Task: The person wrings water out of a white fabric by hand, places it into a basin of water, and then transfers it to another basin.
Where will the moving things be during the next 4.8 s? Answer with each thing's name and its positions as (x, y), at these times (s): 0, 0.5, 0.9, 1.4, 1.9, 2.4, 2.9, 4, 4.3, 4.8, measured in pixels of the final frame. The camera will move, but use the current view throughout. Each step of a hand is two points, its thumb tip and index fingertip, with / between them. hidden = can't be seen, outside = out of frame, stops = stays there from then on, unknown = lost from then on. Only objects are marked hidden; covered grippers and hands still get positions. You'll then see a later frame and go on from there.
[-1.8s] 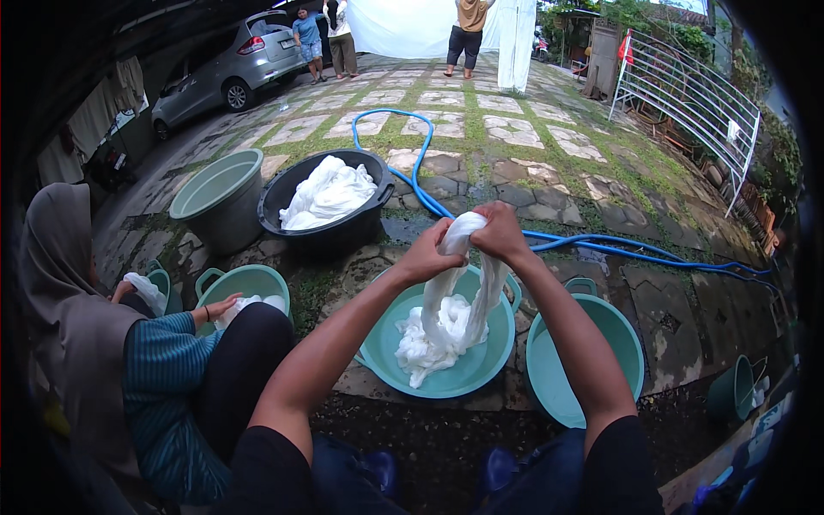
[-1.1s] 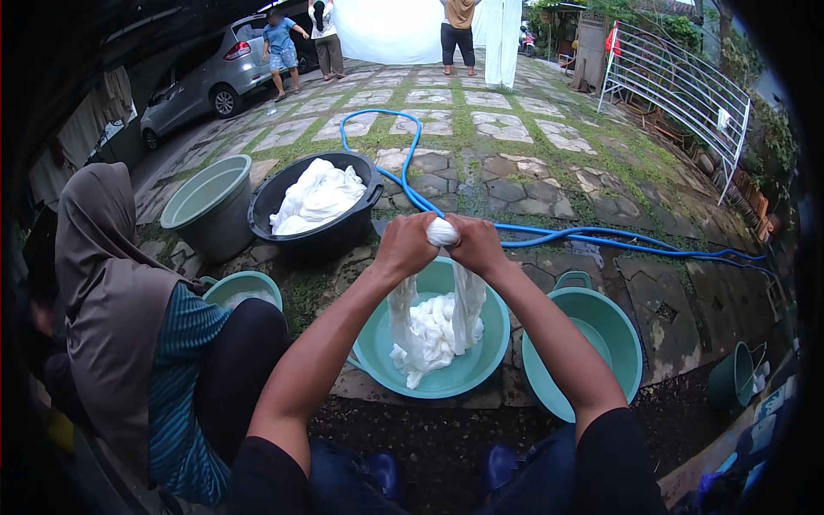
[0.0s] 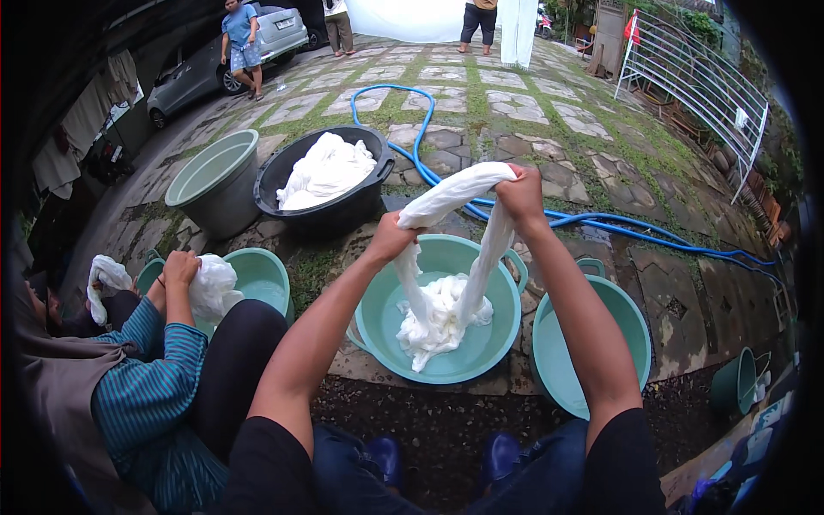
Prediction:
white fabric: (448, 294) (457, 279) (483, 256) (450, 283) (445, 290) (446, 291) (444, 318) (452, 338) (461, 337) (452, 343)
large green plastic basin: (438, 310) (438, 310) (438, 310) (438, 310) (438, 310) (438, 310) (438, 310) (444, 300) stops
left hand: (428, 231)/(428, 222) (446, 242)/(438, 242) (421, 184)/(418, 183) (456, 252)/(464, 227) (468, 211)/(470, 205) (424, 257)/(426, 253) (438, 318)/(428, 287) (457, 321)/(454, 311) (462, 364)/(458, 321) (458, 348)/(460, 318)
right hand: (492, 181)/(481, 168) (494, 165)/(480, 146) (529, 127)/(515, 101) (470, 199)/(466, 191) (454, 223)/(458, 212) (451, 214)/(446, 211) (453, 336)/(480, 313) (500, 257)/(504, 265) (502, 260)/(506, 269) (498, 264)/(501, 272)

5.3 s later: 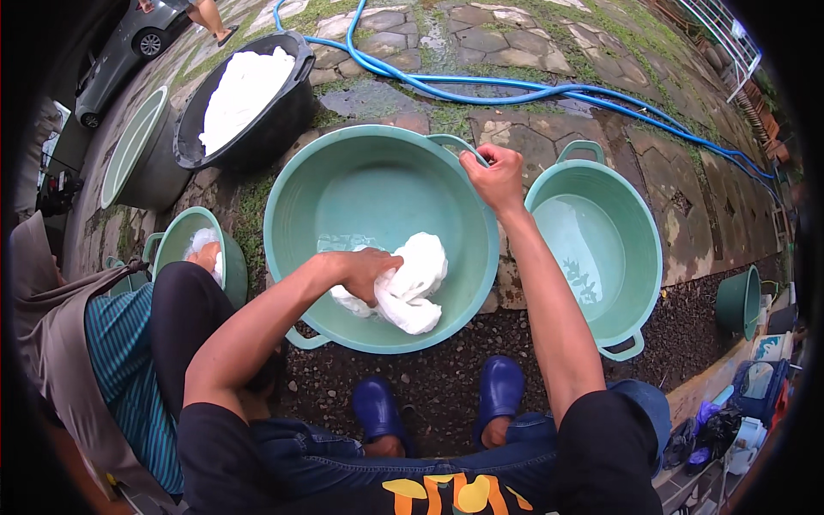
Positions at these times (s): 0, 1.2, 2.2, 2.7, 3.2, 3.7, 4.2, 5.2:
white fabric: (403, 279) (394, 258) (378, 256) (385, 253) (393, 250) (404, 216) (404, 257) (389, 253)
large green plastic basin: (381, 239) (387, 236) (390, 226) (391, 227) (396, 227) (400, 233) (404, 233) (395, 231)
left hand: (392, 306)/(402, 272) (397, 208)/(404, 200) (422, 300)/(430, 261) (433, 255)/(436, 210) (448, 261)/(443, 237) (398, 192)/(398, 182) (408, 292)/(388, 265) (398, 288)/(405, 269)
right hand: (467, 154)/(474, 164) (473, 143)/(480, 156) (466, 159)/(475, 173) (468, 149)/(477, 164) (467, 150)/(477, 166) (480, 152)/(488, 166) stops

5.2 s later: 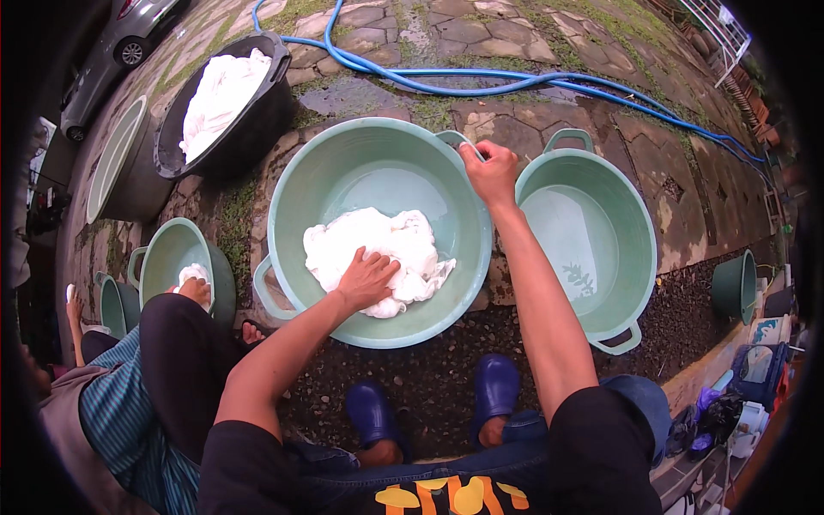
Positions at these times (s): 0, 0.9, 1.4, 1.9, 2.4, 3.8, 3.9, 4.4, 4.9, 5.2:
white fabric: (376, 255) (369, 227) (395, 245) (378, 237) (378, 224) (388, 211) (383, 202) (388, 251) stops
left hand: (387, 290)/(392, 270) (371, 147)/(360, 127) (368, 269)/(357, 223) (344, 178)/(341, 194) (281, 181)/(297, 174) (328, 196)/(345, 170) (320, 187)/(337, 158) (358, 254)/(344, 245) (314, 183)/(304, 178) (302, 193)/(288, 184)
right hand: (465, 147)/(474, 160) (370, 235)/(379, 204) (445, 213)/(446, 201) (387, 202)/(396, 197) (462, 174)/(453, 163) (421, 234)/(415, 216) (418, 221)/(413, 201) (433, 257)/(433, 232) (477, 174)/(492, 155) (486, 193)/(504, 191)

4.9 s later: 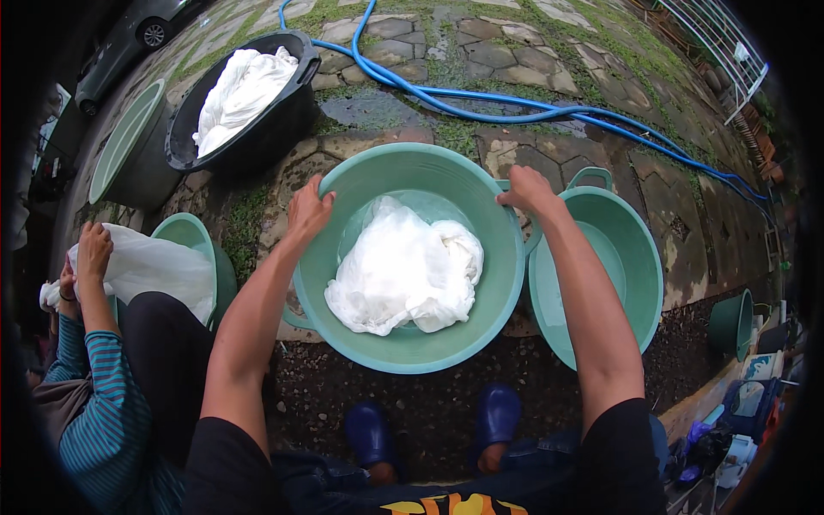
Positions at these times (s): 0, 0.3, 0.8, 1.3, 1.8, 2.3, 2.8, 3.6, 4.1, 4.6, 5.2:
white fabric: (403, 268) (403, 268) (421, 301) (414, 307) (414, 315) (390, 315) (386, 308) (391, 303) (391, 305) (395, 309) (391, 313)
large green plastic basin: (408, 257) (411, 268) (415, 272) (407, 281) (398, 287) (404, 283) stops
left hand: (334, 193)/(324, 187) (323, 202)/(309, 191) (442, 347)/(449, 286) (443, 328)/(435, 299) (456, 292)/(443, 262) (455, 349)/(469, 327) (461, 344)/(474, 316) (440, 356)/(456, 324) (450, 340)/(463, 317) (448, 326)/(443, 285) (464, 327)/(452, 303)
right hand: (501, 202)/(516, 184) (511, 223)/(528, 222) (530, 252)/(539, 247) (526, 258)/(531, 251) (511, 256)/(516, 249) (524, 263)/(531, 259) (519, 256)/(526, 252) (523, 257)/(529, 252) (513, 251)/(519, 244) (521, 252)/(531, 249) (517, 267)/(523, 265)

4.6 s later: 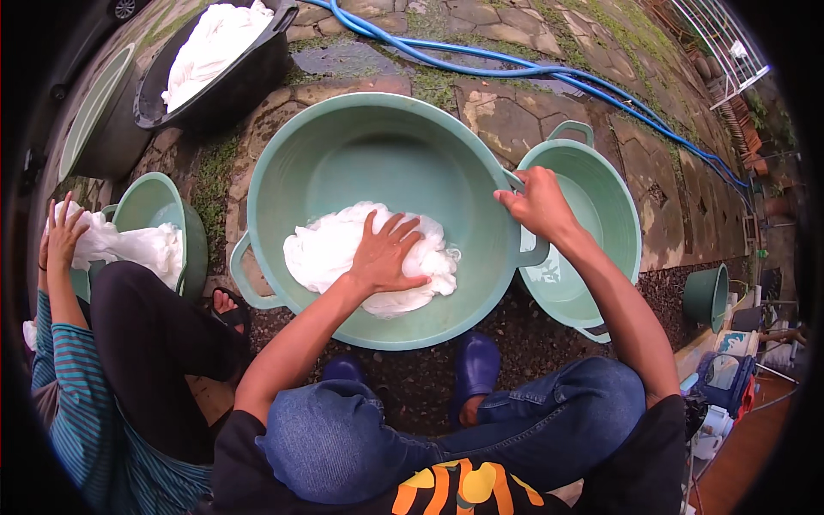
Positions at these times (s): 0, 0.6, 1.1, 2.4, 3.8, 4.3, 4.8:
white fabric: (369, 257) (366, 262) (370, 269) (393, 265) (384, 272) (388, 271) (390, 269)
large green plastic basin: (384, 220) (380, 224) (372, 231) (370, 228) (370, 233) (373, 229) (379, 230)
left hand: (426, 273)/(420, 230) (442, 275)/(429, 251) (384, 292)/(386, 239) (393, 294)/(382, 251) (330, 293)/(341, 248) (370, 291)/(372, 250) (360, 307)/(373, 250)
right hand: (502, 195)/(513, 194) (499, 209)/(505, 208) (495, 199)/(501, 198) (490, 184)/(498, 182) (491, 187)/(499, 184) (492, 190)/(500, 185) (494, 191)/(506, 193)

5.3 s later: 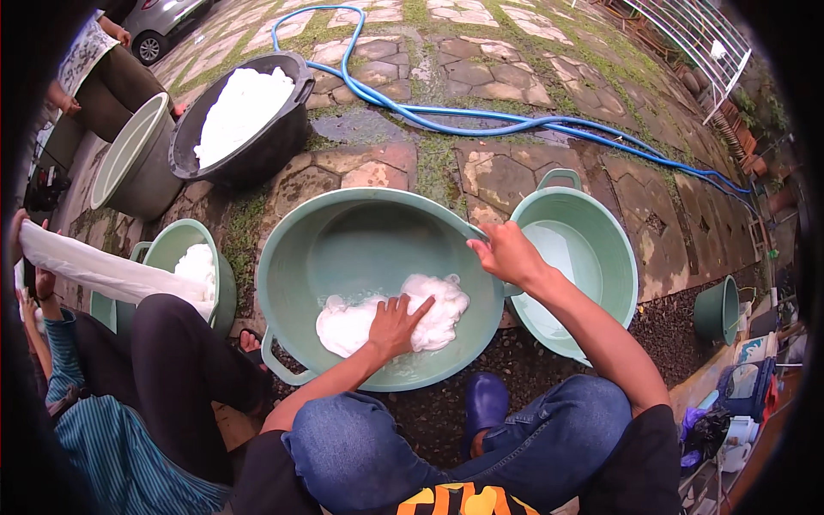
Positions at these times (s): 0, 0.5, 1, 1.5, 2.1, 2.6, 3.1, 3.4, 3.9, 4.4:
white fabric: (393, 318) (392, 321) (394, 322) (396, 328) (384, 331) (397, 326) (394, 329) (398, 330) (411, 321) (411, 313)
large green plastic basin: (380, 288) (385, 284) (385, 283) (399, 275) (370, 295) (385, 286) (376, 289) (385, 280) (392, 278) (389, 270)
left hand: (417, 341)/(431, 298) (406, 312)/(417, 303) (416, 292)/(403, 260) (434, 332)/(434, 306) (438, 339)/(447, 301) (403, 356)/(408, 299) (384, 327)/(384, 320) (389, 363)/(392, 305) (390, 343)/(396, 294) (378, 335)/(366, 299)
right hand: (473, 243)/(480, 240) (478, 244)/(486, 243) (477, 240)/(486, 239) (490, 242)/(497, 239) (470, 248)/(481, 247) (488, 244)/(499, 243) (479, 239)/(490, 238) (481, 237)/(492, 237) (488, 237)/(496, 236) (473, 216)/(484, 214)

